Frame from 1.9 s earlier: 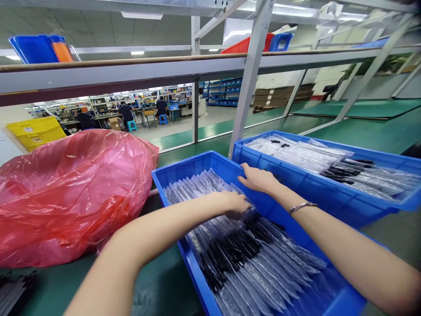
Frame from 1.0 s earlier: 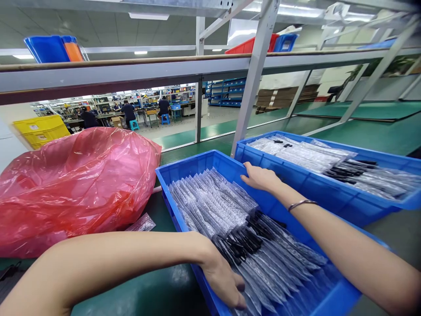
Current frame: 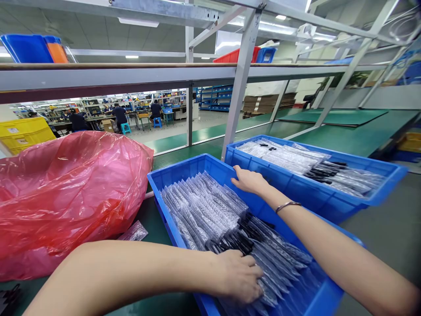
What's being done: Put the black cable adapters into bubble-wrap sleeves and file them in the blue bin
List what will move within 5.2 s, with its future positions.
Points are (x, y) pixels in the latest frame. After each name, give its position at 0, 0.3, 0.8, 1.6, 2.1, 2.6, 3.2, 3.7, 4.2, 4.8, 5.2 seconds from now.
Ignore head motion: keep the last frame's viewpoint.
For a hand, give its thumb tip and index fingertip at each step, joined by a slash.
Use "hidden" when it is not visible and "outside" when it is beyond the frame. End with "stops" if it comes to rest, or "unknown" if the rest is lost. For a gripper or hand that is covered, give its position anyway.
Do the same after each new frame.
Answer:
black cable adapter in bubble-wrap sleeve: (134, 232) (134, 232) (134, 232) (134, 232) (134, 232) (94, 267) outside (143, 213) hidden hidden hidden
left hand: (253, 297)/(251, 292) (247, 292)/(261, 288) (270, 271)/(264, 269) (281, 256)/(280, 251) unknown

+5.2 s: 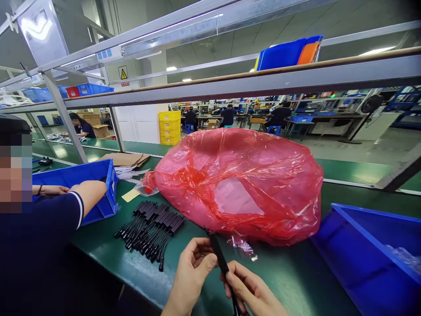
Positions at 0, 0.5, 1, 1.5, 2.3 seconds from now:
black cable adapter: (219, 255) (238, 242) (242, 246) (242, 246) (234, 236)
left hand: (217, 253)/(216, 246) (236, 240)/(243, 231) (241, 246)/(244, 231) (240, 245)/(243, 230) (234, 230)/(229, 220)
right hand: (225, 269)/(223, 286) (245, 237)/(244, 236) (249, 241)/(246, 240) (248, 243)/(246, 240) (249, 238)/(248, 244)

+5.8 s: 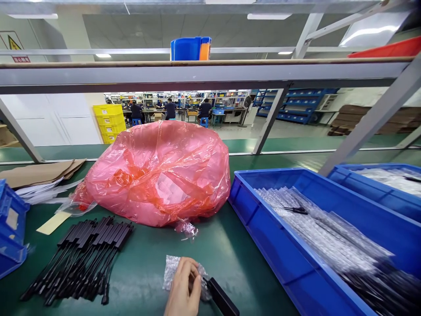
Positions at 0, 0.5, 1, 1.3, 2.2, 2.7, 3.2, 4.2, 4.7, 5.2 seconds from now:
black cable adapter: hidden hidden (362, 210) (355, 182) (373, 176) (369, 177) (375, 176) (395, 171) (399, 169) (409, 165)
bubble-wrap sleeve: (181, 275) (252, 254) (380, 216) (352, 182) (370, 177) (368, 178) (373, 177) (393, 171) (397, 170) (407, 166)

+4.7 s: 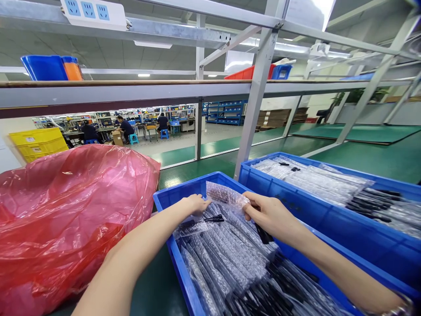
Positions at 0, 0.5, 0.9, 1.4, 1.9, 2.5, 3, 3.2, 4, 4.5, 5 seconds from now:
black cable adapter: (226, 196) (229, 192) (230, 191) (221, 196) (182, 207) (184, 217) stops
bubble-wrap sleeve: (227, 196) (230, 192) (231, 191) (222, 196) (183, 206) (183, 216) stops
left hand: (205, 216)/(207, 210) (217, 215)/(218, 211) (228, 214)/(231, 209) (187, 213)/(194, 214) (175, 214)/(179, 216) (173, 214)/(178, 216) (180, 223)/(187, 226) (197, 251)/(197, 259) (210, 268)/(212, 273) (216, 267)/(214, 269) (226, 264)/(232, 261)
right hand: (241, 202)/(245, 213) (244, 199)/(248, 211) (245, 198)/(246, 209) (233, 202)/(240, 211) (187, 205)/(193, 209) (175, 235)/(170, 221) (245, 214)/(243, 192) (243, 213)/(242, 190) (247, 211)/(244, 190) stops

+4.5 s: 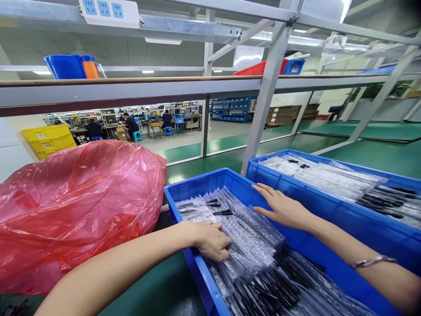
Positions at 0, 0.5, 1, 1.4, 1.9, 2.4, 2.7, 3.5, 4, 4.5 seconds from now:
left hand: (226, 253)/(224, 256) (234, 252)/(240, 250) (248, 245)/(257, 238) (259, 242)/(264, 243) (272, 238)/(273, 231) (269, 239)/(268, 238) (268, 295)/(275, 300) outside outside outside

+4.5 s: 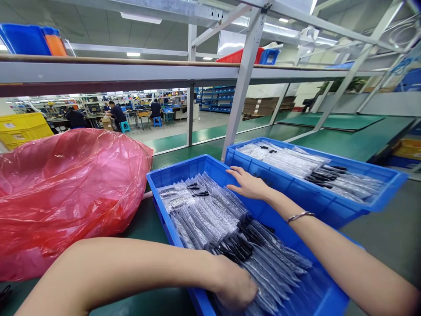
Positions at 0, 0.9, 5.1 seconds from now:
left hand: (244, 307)/(246, 293) (265, 276)/(264, 270) unknown
right hand: (228, 184)/(226, 172) (229, 184)/(226, 171) (144, 187)/(154, 191)

